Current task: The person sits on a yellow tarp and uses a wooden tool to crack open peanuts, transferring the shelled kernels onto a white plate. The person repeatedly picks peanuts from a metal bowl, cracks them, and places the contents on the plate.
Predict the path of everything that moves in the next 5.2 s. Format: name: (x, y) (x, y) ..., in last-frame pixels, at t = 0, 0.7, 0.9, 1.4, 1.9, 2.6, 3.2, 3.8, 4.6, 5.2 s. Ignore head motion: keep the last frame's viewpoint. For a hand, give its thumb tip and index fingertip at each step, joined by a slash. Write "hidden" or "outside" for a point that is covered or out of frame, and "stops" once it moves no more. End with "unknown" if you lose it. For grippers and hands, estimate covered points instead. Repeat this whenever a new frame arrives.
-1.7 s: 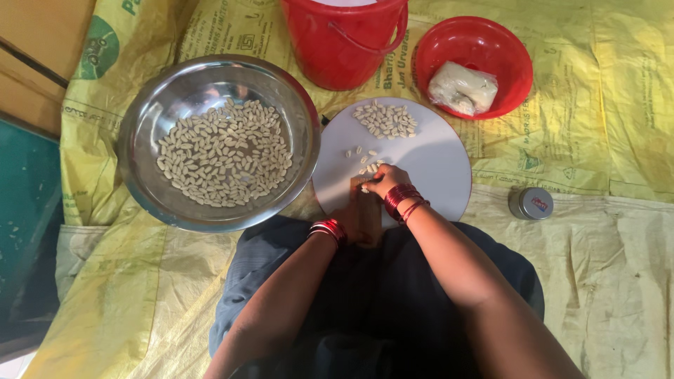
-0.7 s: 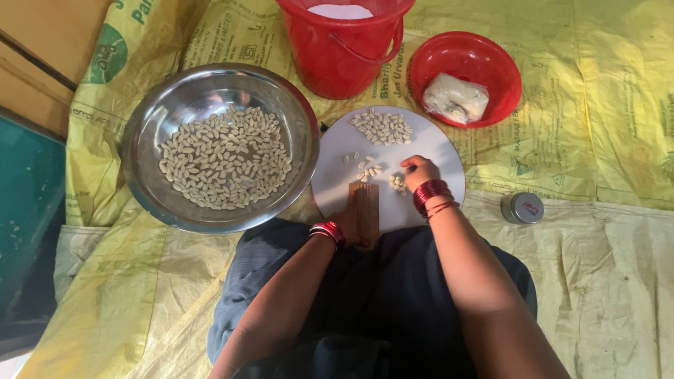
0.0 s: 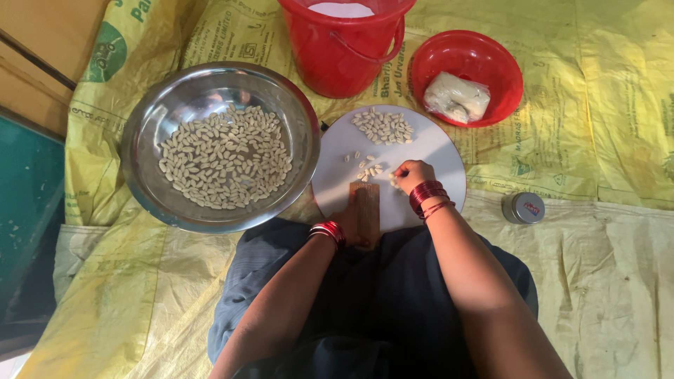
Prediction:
small pale peanut-shaped piece: (394, 176) (364, 200) (363, 200) (365, 200) (367, 201) (365, 200) (366, 192) hidden hidden hidden
small pale peanut-shaped piece: hidden hidden hidden hidden hidden hidden hidden (378, 189) (367, 202) (366, 199)
right hand: (397, 180)/(397, 176) (373, 199)/(369, 195) (372, 196)/(369, 195) (367, 203)/(368, 197) (371, 205)/(370, 201) (365, 203)/(381, 186) (374, 186)/(376, 184) (384, 180)/(382, 178) (368, 211)/(384, 184) (366, 197)/(381, 188)

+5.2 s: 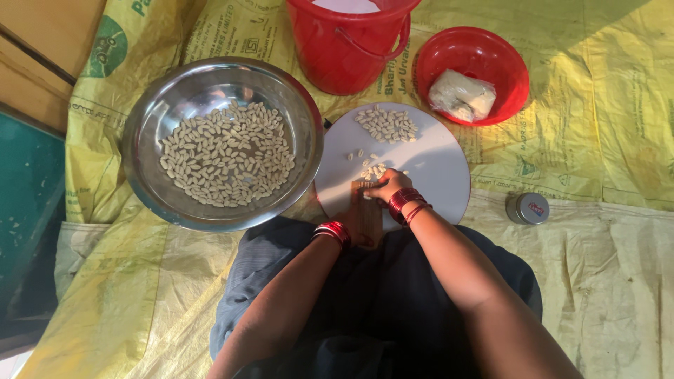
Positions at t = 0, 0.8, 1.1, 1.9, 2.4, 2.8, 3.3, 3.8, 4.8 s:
small pale peanut-shaped piece: (366, 196) (368, 178) hidden hidden hidden hidden hidden hidden hidden
small pale peanut-shaped piece: hidden hidden hidden hidden (397, 175) (371, 196) (365, 197) (364, 193) hidden
right hand: (366, 194)/(381, 185) (372, 179)/(381, 173) (412, 156)/(410, 157) (400, 164)/(386, 153) (405, 174)/(404, 168) (371, 195)/(372, 189) (365, 205)/(372, 183) (364, 191)/(372, 184) (394, 155)/(393, 151)

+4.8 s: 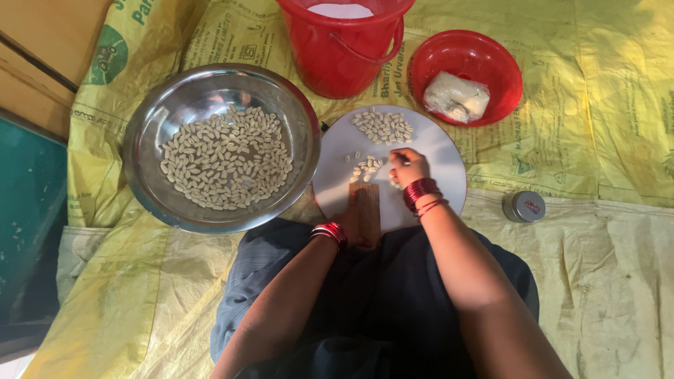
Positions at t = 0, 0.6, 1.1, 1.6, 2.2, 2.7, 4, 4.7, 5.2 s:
small pale peanut-shaped piece: hidden hidden (366, 197) (362, 200) (365, 193) (364, 179) hidden hidden hidden
right hand: (391, 158)/(391, 154) (387, 176)/(389, 174) (365, 203)/(367, 194) (363, 205)/(375, 184) (365, 191)/(377, 185) (368, 178)/(379, 179) (371, 200)/(369, 193) (366, 209)/(379, 187) (364, 197)/(378, 187)

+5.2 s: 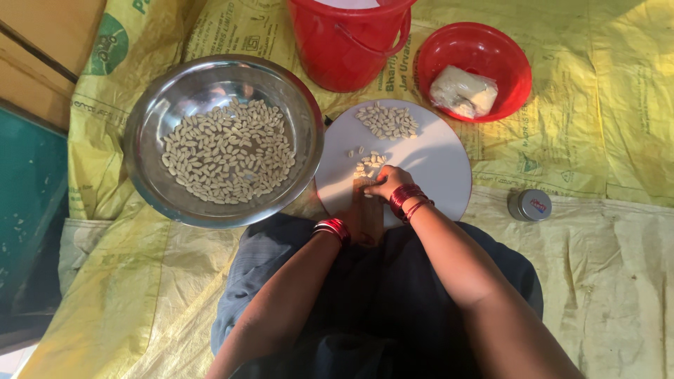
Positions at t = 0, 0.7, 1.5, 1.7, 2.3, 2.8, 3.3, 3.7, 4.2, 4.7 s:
small pale peanut-shaped piece: hidden hidden (380, 177) (370, 195) (368, 196) (371, 185) hidden hidden hidden hidden
small pale peanut-shaped piece: hidden hidden hidden hidden hidden hidden hidden hidden (396, 171) (371, 195)
right hand: (367, 192)/(381, 182) (389, 158)/(390, 167) (381, 181)/(384, 178) (372, 197)/(375, 193) (367, 199)/(380, 179) (370, 179)/(380, 178) (382, 174)/(377, 174) (416, 168)/(419, 167) (395, 174)/(399, 169) (369, 200)/(378, 183)

